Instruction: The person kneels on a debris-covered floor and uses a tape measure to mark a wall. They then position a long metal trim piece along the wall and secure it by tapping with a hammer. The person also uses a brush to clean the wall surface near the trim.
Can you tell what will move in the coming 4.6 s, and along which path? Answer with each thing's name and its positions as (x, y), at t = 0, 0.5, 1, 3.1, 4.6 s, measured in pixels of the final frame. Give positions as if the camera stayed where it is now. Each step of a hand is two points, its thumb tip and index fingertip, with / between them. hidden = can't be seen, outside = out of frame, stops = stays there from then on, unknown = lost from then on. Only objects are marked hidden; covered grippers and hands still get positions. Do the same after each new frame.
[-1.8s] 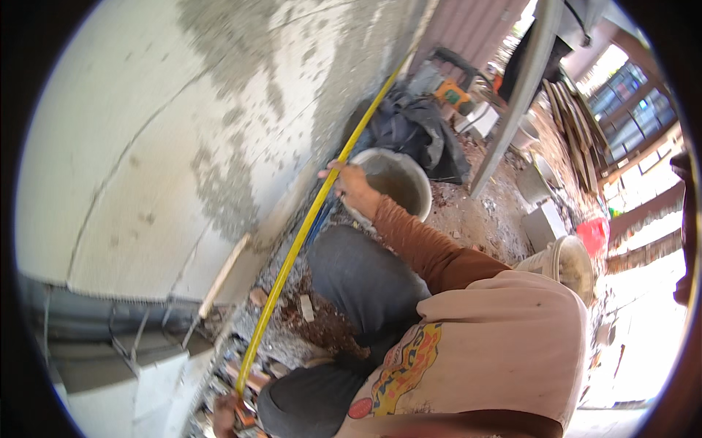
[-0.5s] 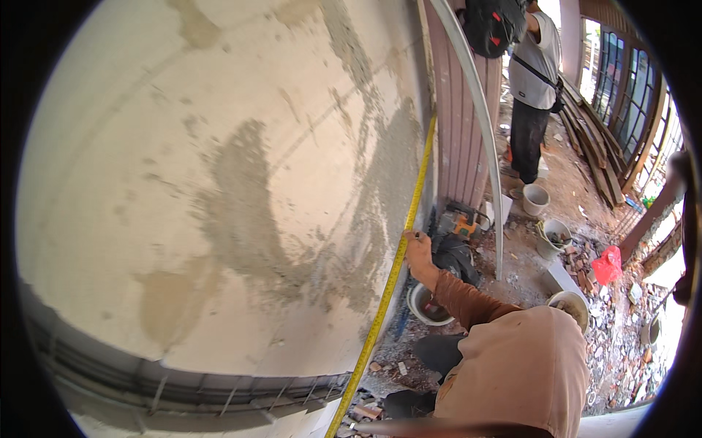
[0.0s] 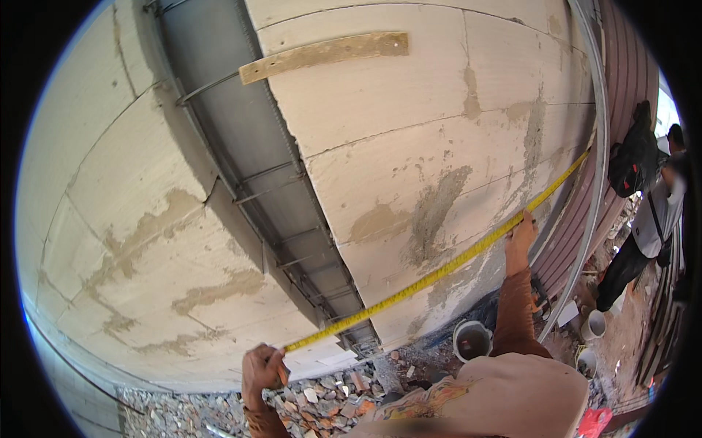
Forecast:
orange tape measure with yellow blade: (278, 373) (266, 334) (283, 295) (350, 189) (202, 158)
left hand: (281, 352)/(277, 360) (274, 303)/(270, 312) (274, 248)/(270, 269) (275, 216)/(266, 228) (249, 83)/(229, 122)
right hand: (526, 210)/(521, 214) (539, 149)/(535, 152) (550, 117)/(546, 121) (560, 95)/(559, 98) (564, 59)/(562, 60)

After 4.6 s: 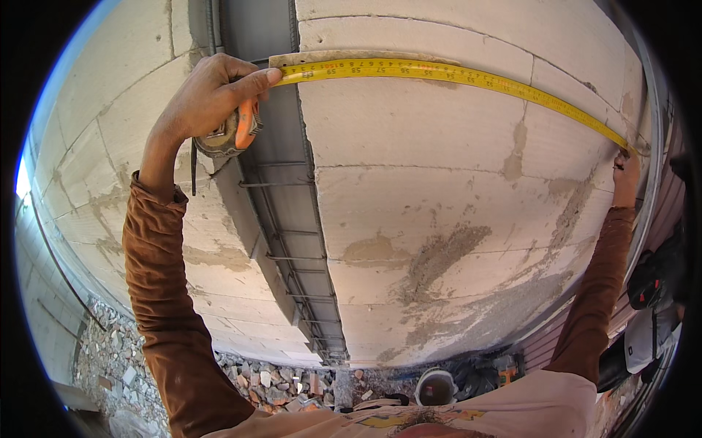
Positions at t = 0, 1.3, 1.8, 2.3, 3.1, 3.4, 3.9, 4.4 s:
orange tape measure with yellow blade: (228, 129) (210, 136) (634, 139) (200, 137) (230, 124) (227, 159) (260, 290) (305, 341)
left hand: (279, 72)/(254, 105) (220, 83)/(208, 109) unknown
right hand: (627, 143)/(625, 144) (618, 124)/(615, 123) (624, 125)/(620, 126) (636, 143)/(625, 136) (599, 148)/(589, 148) (602, 138)/(589, 140) (575, 191)/(572, 187) (516, 264)/(510, 260)

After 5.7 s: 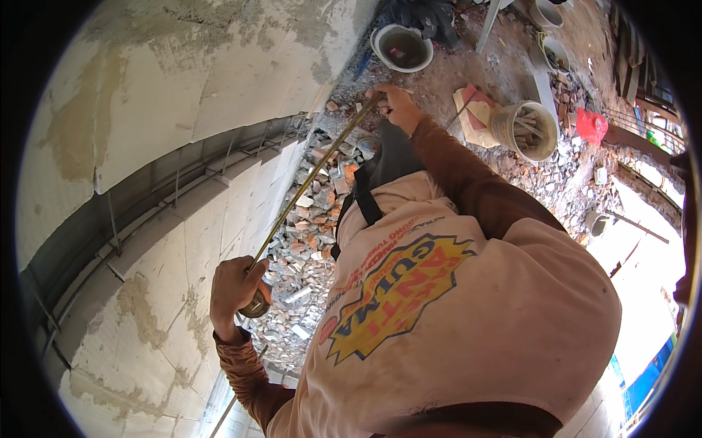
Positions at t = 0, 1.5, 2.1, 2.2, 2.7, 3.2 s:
orange tape measure with yellow blade: (257, 299) (397, 133) (417, 134) (417, 129) (422, 142) (415, 135)
left hand: (262, 264)/(252, 280) (400, 109)/(382, 111) (398, 95)/(393, 97) (393, 102)/(391, 106) (362, 118)/(349, 117) (352, 116)/(345, 120)
right hand: (378, 85)/(375, 88) (422, 125)/(418, 131) (424, 139)/(425, 129) (423, 135)/(425, 127) (425, 143)/(426, 142) (423, 138)/(417, 135)

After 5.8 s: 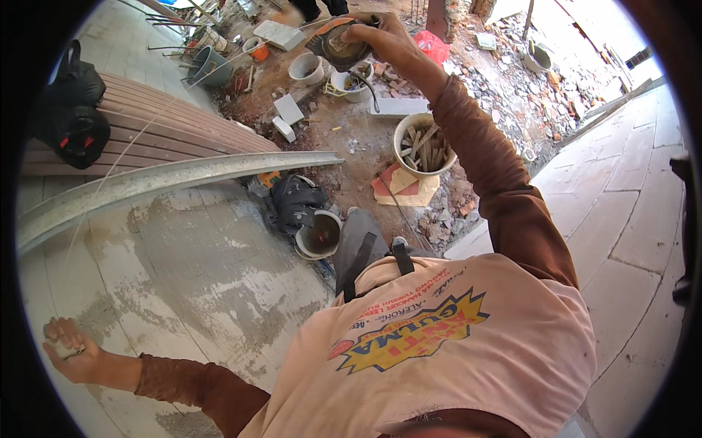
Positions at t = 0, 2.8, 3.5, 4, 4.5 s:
orange tape measure with yellow blade: (342, 39) (341, 29) (323, 23) (309, 37) (297, 41)
small wooden block wound with string: (70, 349) (126, 43) (124, 51) (124, 55) (148, 54)
left hand: (52, 347)/(54, 334) (130, 33)/(129, 37) unknown
right hand: (344, 36)/(335, 26) (349, 39)/(352, 43) (340, 32)/(341, 39) (317, 46)/(330, 53) (301, 56)/(313, 63)

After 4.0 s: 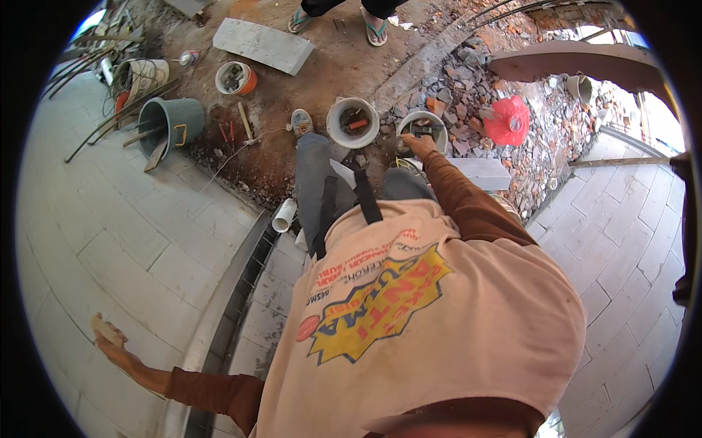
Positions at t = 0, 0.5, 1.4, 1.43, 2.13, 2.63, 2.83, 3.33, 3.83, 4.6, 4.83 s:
orange tape measure with yellow blade: (406, 143) (377, 135) (340, 95) (340, 95) hidden hidden hidden hidden hidden hidden hidden
small wooden block wound with string: (107, 330) (113, 252) (183, 143) (184, 136) (166, 101) (164, 73) (176, 82) (184, 64) (163, 49) (173, 64) (178, 82)
left hand: (97, 330)/(100, 313) (103, 241)/(114, 236) (169, 139)/(189, 140) (167, 133)/(188, 133) (149, 88)/(164, 94) (149, 60)/(158, 75) (159, 64)/(167, 76) (162, 46)/(171, 62) (148, 46)/(158, 63) (161, 49)/(160, 67) (165, 55)/(179, 66)
right hand: (403, 136)/(416, 141) (368, 139)/(381, 141) (251, 138)/(247, 99) (233, 141)/(228, 105) (165, 84)/(171, 85) (166, 74)/(176, 75) (158, 76)/(169, 73) (179, 52)/(186, 55) (179, 86)/(185, 91) (171, 97)/(179, 92) (186, 70)/(193, 75)

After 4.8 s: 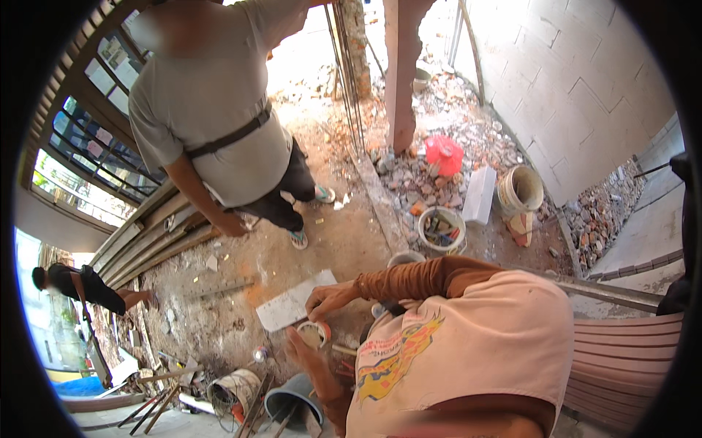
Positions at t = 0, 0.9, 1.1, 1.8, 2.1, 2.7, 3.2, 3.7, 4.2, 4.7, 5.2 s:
small wooden block wound with string: (310, 338) (291, 311) (241, 294) (276, 268) (247, 232) (285, 225) (284, 221) (265, 178) (314, 196) (351, 174) (371, 195)
left hand: (284, 331)/(299, 331) (264, 289)/(276, 302) (221, 289)/(240, 298) (256, 245)/(265, 263) (255, 218)/(254, 237) (275, 204)/(277, 219) (279, 199)/(275, 214) (256, 158)/(261, 166) (312, 181)/(308, 191) (361, 177)/(355, 171) (357, 185)/(363, 177)
right hand: (314, 323)/(319, 324) (279, 282)/(283, 283) (290, 319)/(299, 320) (278, 249)/(284, 255) (284, 245)/(287, 244) (287, 208)/(290, 214) (290, 194)/(289, 198) (296, 202)/(298, 209) (322, 180)/(325, 187) (364, 170)/(355, 174) (381, 189)/(377, 191)

